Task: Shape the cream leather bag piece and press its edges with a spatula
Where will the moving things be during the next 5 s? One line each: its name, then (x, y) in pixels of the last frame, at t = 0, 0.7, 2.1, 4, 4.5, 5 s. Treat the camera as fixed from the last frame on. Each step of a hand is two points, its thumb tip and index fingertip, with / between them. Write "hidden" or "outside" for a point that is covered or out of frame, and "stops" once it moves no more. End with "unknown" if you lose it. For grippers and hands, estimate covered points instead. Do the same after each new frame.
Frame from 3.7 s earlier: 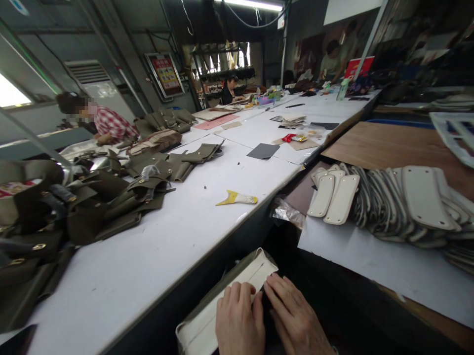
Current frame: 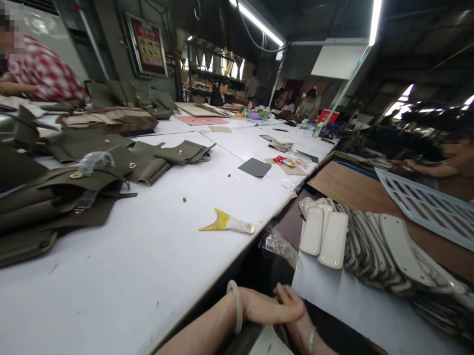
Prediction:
cream and olive leather bag piece: (267, 344) outside outside outside outside outside
yellow spatula: (227, 223) (275, 247) outside (285, 322) (267, 311) (253, 302)
left hand: (303, 302)/outside outside/(300, 348) outside/(292, 313) (278, 329)/(278, 322) (277, 325)/(279, 329) (274, 330)/(276, 342)
right hand: (278, 265)/(272, 280) (282, 254)/(273, 250) outside (289, 323)/(269, 342) unknown

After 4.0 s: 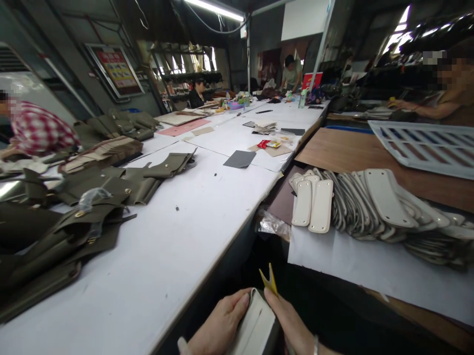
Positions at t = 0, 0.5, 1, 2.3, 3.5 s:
cream and olive leather bag piece: (256, 327) (255, 318) (256, 332) (253, 321) outside
yellow spatula: (272, 286) (259, 281) (250, 276) (264, 277) (276, 303)
left hand: (252, 291)/(260, 287) (252, 288)/(262, 292) (251, 293)/(260, 302) (248, 292)/(250, 269) (248, 299)/(258, 287)

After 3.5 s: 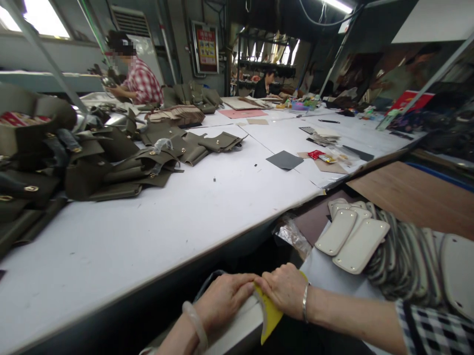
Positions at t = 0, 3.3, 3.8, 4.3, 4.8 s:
cream and olive leather bag piece: (236, 325) hidden outside outside outside
yellow spatula: (276, 304) (136, 342) (145, 334) (162, 336) (195, 295)
right hand: (257, 280)/(269, 290) outside/(133, 337) outside/(138, 334) outside/(155, 340) (170, 293)/(195, 288)

